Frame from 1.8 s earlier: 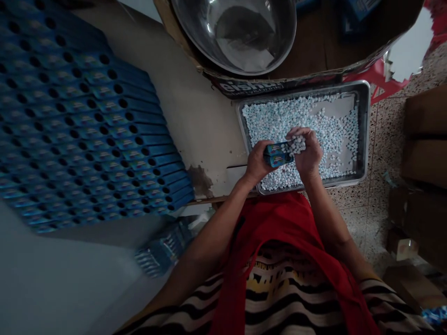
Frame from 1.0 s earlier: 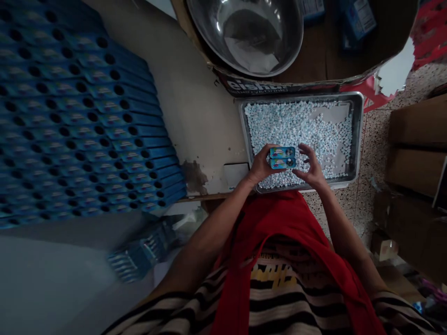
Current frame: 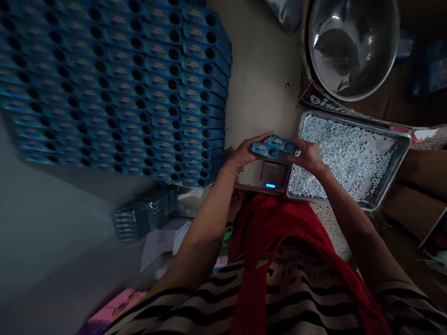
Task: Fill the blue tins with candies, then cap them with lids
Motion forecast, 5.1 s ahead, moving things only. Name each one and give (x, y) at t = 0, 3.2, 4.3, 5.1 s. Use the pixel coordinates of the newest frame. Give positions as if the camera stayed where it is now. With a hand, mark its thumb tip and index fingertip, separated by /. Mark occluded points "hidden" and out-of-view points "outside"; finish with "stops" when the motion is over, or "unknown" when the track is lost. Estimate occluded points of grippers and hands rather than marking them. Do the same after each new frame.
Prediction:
blue candy tin: (265, 150) (281, 165) (300, 168) (248, 165)
blue candy tin: (282, 145) (263, 149) stops
left hand: (272, 159)/(272, 135) (258, 145)/(249, 131) (297, 167)/(305, 169) (251, 166)/(240, 156)
right hand: (290, 155)/(284, 140) (310, 183)/(310, 182) (318, 162)/(313, 162) (307, 171)/(315, 164)

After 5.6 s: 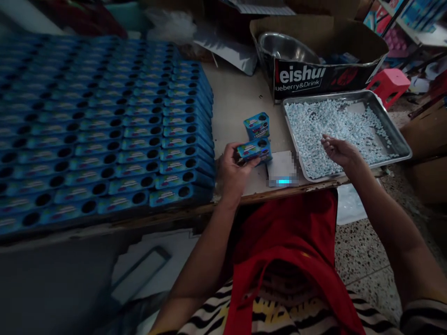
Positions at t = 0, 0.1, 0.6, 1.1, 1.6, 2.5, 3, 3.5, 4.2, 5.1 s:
blue candy tin: (254, 152) (269, 152) (279, 156) (279, 156) (279, 156) (302, 139) (305, 138) (296, 133) (174, 50) (179, 41)
blue candy tin: (257, 127) (257, 127) (257, 127) (257, 127) (257, 127) (257, 127) (257, 127) (257, 127) (255, 128) (259, 115)
left hand: (261, 158)/(245, 146) (272, 161)/(259, 147) (255, 167)/(239, 149) (248, 164)/(232, 151) (259, 167)/(242, 151) (290, 141)/(302, 132) (296, 141)/(309, 135) (292, 140)/(293, 129) (179, 49)/(144, 19) (197, 61)/(189, 48)
right hand: (323, 141)/(326, 134) (321, 141)/(323, 137) (320, 141)/(322, 138) (295, 130)/(300, 130) (287, 129)/(292, 132) (314, 135)/(311, 133) (313, 140)/(313, 135) (315, 137)/(311, 134) (265, 132)/(253, 111) (259, 123)/(259, 112)

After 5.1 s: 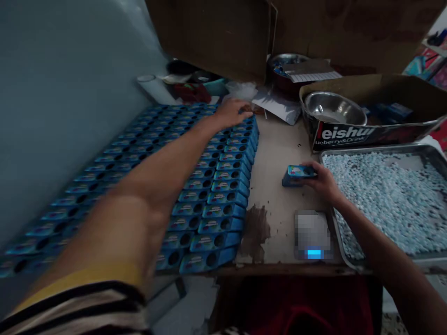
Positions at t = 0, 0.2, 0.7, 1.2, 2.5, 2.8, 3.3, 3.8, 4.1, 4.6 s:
blue candy tin: (299, 175) (307, 174) (315, 236) (346, 201) (315, 221) (316, 222) (316, 222) (321, 219) (319, 221) (315, 224)
left hand: (253, 122)/(250, 113) (282, 175)/(290, 142) (320, 242)/(312, 223) (346, 213)/(343, 193) (323, 237)/(308, 211) (300, 232)/(288, 205) (297, 232)/(285, 207) (336, 238)/(333, 210) (325, 238)/(328, 215) (309, 232)/(302, 203)
right hand: (298, 181)/(299, 169) (303, 181)/(308, 166) (357, 223)/(359, 203) (394, 183)/(387, 191) (388, 200)/(398, 201) (387, 210)/(393, 207) (373, 201)/(379, 203) (360, 213)/(365, 208) (336, 217)/(343, 213) (321, 227)/(323, 218)

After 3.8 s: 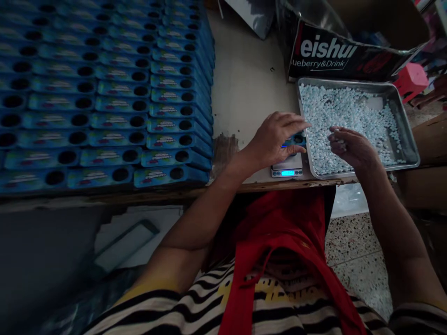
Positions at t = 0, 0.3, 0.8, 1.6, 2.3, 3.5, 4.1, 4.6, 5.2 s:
blue candy tin: (293, 141) (291, 144) (287, 144) (287, 144) (287, 144) (287, 144) (291, 142) (318, 125) (269, 26)
left hand: (306, 151)/(306, 131) (297, 154)/(300, 135) (282, 150)/(275, 122) (260, 139)/(252, 133) (264, 145)/(257, 138) (266, 148)/(257, 138) (293, 148)/(288, 134) (305, 125)/(316, 117) (269, 28)/outside
right hand: (328, 133)/(333, 130) (309, 125)/(314, 127) (293, 143)/(296, 137) unknown

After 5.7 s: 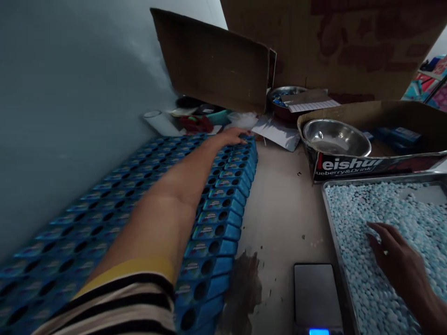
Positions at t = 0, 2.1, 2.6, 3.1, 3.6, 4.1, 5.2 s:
blue candy tin: hidden (421, 106) (374, 209) (381, 212) (389, 214) (392, 217) (383, 219)
right hand: (371, 235)/(367, 223) (419, 250)/(416, 234) (403, 221)/(399, 214) (417, 218)/(409, 217) unknown

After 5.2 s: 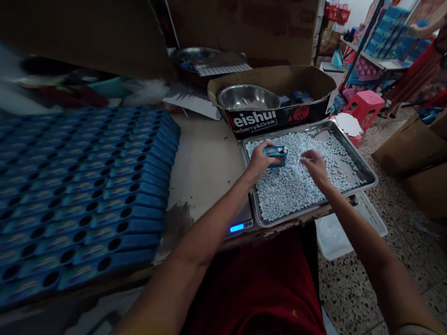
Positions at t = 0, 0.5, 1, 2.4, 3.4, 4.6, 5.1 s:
blue candy tin: (275, 154) (267, 154) (280, 158) (272, 164) (283, 159) (272, 166) (281, 164)
left hand: (281, 160)/(275, 147) (270, 162)/(266, 150) (283, 165)/(280, 152) (278, 170)/(275, 156) (285, 169)/(284, 156) (280, 173)/(275, 158) (288, 172)/(285, 158)
right hand: (299, 154)/(300, 156) (286, 160)/(292, 162) (303, 119)/(299, 133) (298, 155)/(302, 162) (304, 119)/(295, 137) (300, 148)/(304, 158) (305, 126)/(302, 143)

